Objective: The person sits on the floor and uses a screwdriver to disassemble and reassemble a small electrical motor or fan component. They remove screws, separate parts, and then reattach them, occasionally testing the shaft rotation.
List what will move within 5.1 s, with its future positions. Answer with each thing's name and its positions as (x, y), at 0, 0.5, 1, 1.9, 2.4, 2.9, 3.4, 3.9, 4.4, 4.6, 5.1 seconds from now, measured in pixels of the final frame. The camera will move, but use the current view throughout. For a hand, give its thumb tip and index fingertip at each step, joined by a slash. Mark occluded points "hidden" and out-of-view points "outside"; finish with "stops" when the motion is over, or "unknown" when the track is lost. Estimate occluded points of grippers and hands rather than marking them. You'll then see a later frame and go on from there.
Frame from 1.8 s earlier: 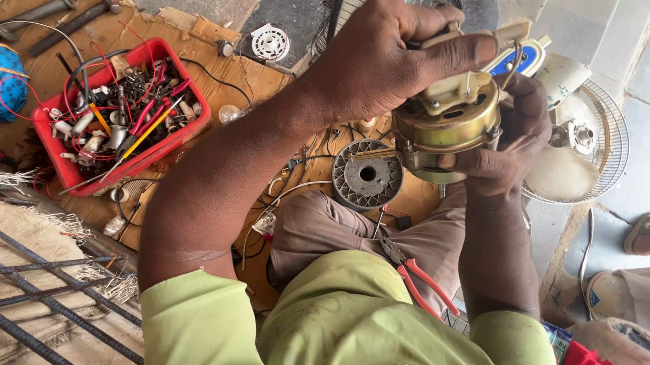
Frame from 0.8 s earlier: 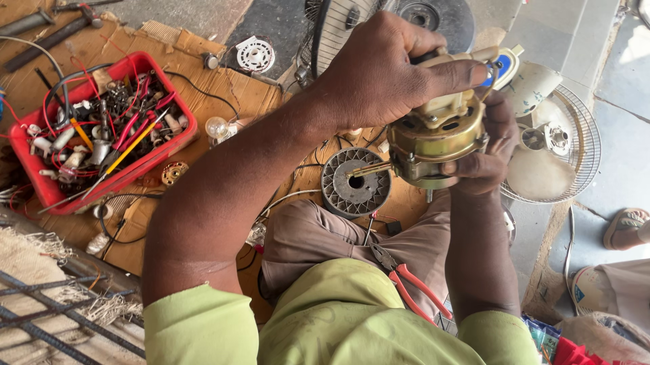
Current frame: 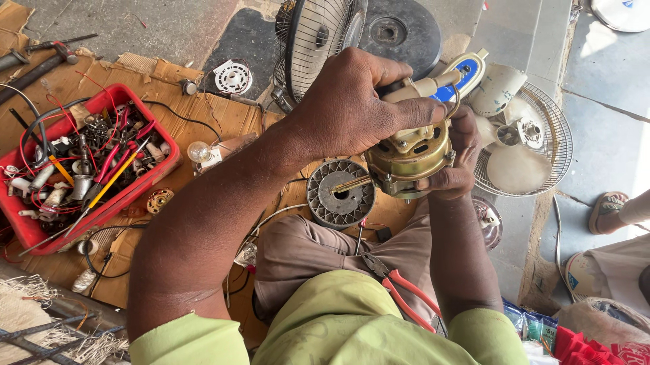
brass fan motor with white gearbox: (408, 148) (411, 154) (408, 161) (421, 159) (364, 153) (349, 164) (351, 175) (352, 181) stops
red-handled screwdriver: (362, 225) (362, 225) (362, 225) (362, 225) (362, 225) (362, 225) (362, 225) (370, 243) (431, 174) (411, 161) (369, 156)
left hand: (441, 117)/(425, 98) (445, 115)/(415, 78) (446, 104)/(395, 103) (419, 121)/(428, 134) (350, 132)/(369, 143) (340, 146)/(352, 156) (350, 158)/(353, 166) (353, 168)/(349, 172) (349, 171)/(345, 174) (356, 171)/(330, 168) (353, 175)/(331, 166)
right hand: (424, 179)/(438, 107) (429, 177)/(437, 109) (439, 168)/(419, 107) (435, 179)/(424, 109) (396, 175)/(389, 122) (371, 148)/(359, 149) (403, 158)/(382, 164) (372, 225)/(388, 218) (452, 176)/(464, 167) (444, 169)/(474, 149) (395, 170)/(414, 154)

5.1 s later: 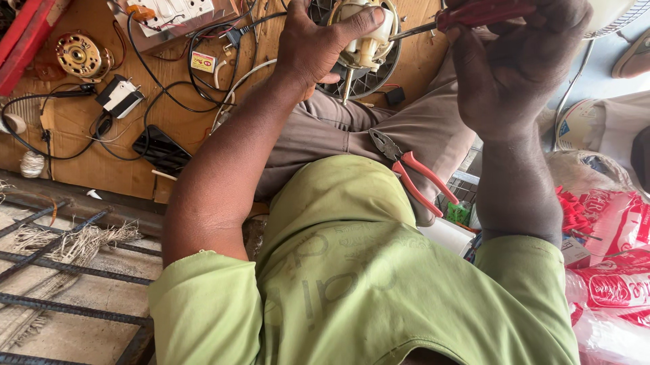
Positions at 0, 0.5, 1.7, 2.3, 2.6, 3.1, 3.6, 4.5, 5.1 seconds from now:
red-handled screwdriver: (462, 17) (452, 19) (442, 21) (424, 29) (431, 31) (433, 24) (430, 31) (426, 30) (417, 37)
left hand: (373, 23)/outside (370, 26)/outside (367, 24)/(331, 11) (362, 27)/(352, 28) (362, 26)/(356, 26) (354, 34)/(336, 11) (374, 62)/(360, 8) (370, 60)/(350, 2) (370, 67)/outside
right hand: (458, 23)/outside (449, 28)/(499, 3) (454, 24)/outside (425, 36)/outside (440, 29)/outside (440, 30)/outside (448, 33)/outside (434, 32)/outside (421, 40)/(433, 14)

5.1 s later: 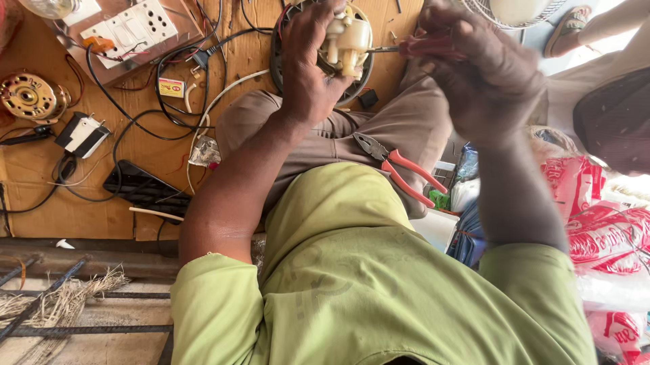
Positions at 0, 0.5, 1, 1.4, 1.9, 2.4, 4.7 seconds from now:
brass fan motor with white gearbox: (346, 41) (350, 41) (349, 38) (343, 44) (334, 66) (335, 88) (347, 96)
red-handled screwdriver: (421, 48) outside outside (512, 29) (579, 62) (399, 101) (394, 50)
left hand: (358, 72)/(338, 6) (362, 60)/(335, 8) (361, 57)/(328, 2) (363, 74)/(323, 1) (355, 100)/(314, 26) (362, 117)/(331, 46) (369, 115)/(353, 74)
right hand: (425, 50)/(446, 30) (430, 43)/(435, 42) (432, 33)/(467, 18) (445, 63)/(449, 16) (484, 56)/(486, 33) (349, 121)/(345, 104) (431, 14)/(434, 21)

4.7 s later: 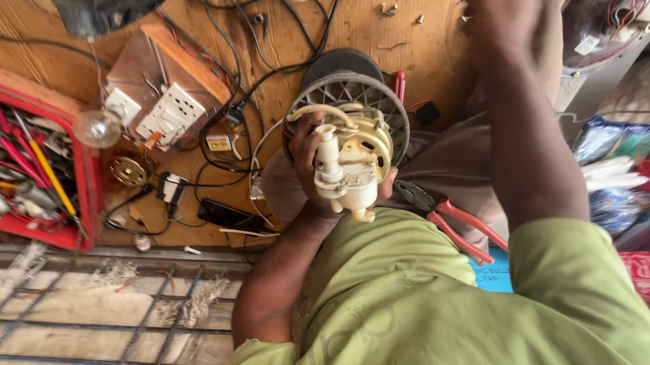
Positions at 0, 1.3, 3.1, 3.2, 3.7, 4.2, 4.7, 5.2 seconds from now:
brass fan motor with white gearbox: (350, 160) (334, 170) (346, 152) (343, 151) (344, 159) (345, 157) stops
red-handled screwdriver: (399, 89) hidden (518, 24) (562, 33) (467, 181) (405, 205) (453, 94) (551, 81)
left hand: (383, 166)/(349, 143) (360, 181)/(294, 143) (383, 162)/(307, 128) (382, 163)/(305, 129) (382, 170)/(301, 137) (383, 170)/(304, 134) stops
right hand: outside (339, 159)/(335, 161) (500, 41)/outside (578, 18)/outside (459, 195)/(527, 210) (407, 212)/(421, 286) (523, 123)/(516, 116) (568, 89)/(581, 70)

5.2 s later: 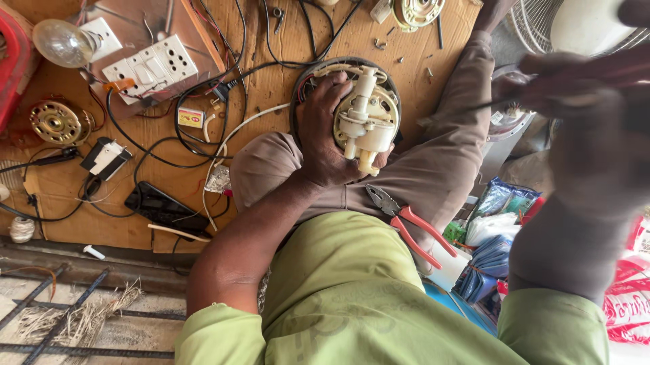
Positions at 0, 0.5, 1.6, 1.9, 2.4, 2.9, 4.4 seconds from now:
red-handled screwdriver: (538, 89) (455, 106) (440, 125) (447, 125) (442, 130) (447, 120) (436, 129)
left hand: (389, 145)/(345, 85) (389, 149)/(342, 86) (388, 148)/(343, 86) (387, 148)/(342, 87) (387, 148)/(340, 88) (366, 188)/(353, 81) (398, 147)/(353, 75)
right hand: (557, 87)/(562, 80) (451, 122)/(522, 85) (433, 151)/(480, 115) (443, 153)/(494, 111) (446, 144)/(489, 104) (483, 141)/(519, 75) (423, 135)/(477, 97)

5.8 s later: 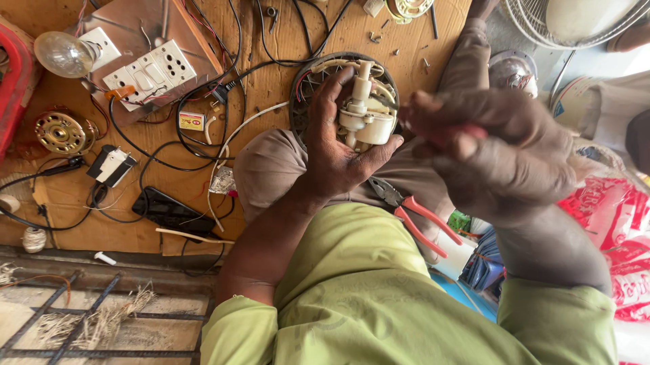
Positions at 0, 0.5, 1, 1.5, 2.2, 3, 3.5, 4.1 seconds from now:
brass fan motor with white gearbox: (366, 114) (357, 113) (353, 108) (341, 101) (359, 110) (320, 85) (348, 108) (353, 106)
red-handled screwdriver: (432, 126) (400, 152) (355, 132) (394, 107) (399, 110) (390, 163) stops
left hand: (396, 141)/(348, 71) (390, 145)/(334, 70) (387, 145)/(320, 71) (375, 139)/(308, 64) (384, 154)/(333, 69) (327, 119)/(309, 97) (344, 135)/(338, 90) (346, 129)/(341, 87)
right hand: (433, 152)/(440, 138) (425, 119)/(431, 98) (420, 134)/(420, 116) (445, 130)/(451, 100) (444, 89)/(445, 78) (418, 124)/(415, 116) (429, 140)/(423, 143) (434, 140)/(421, 169)

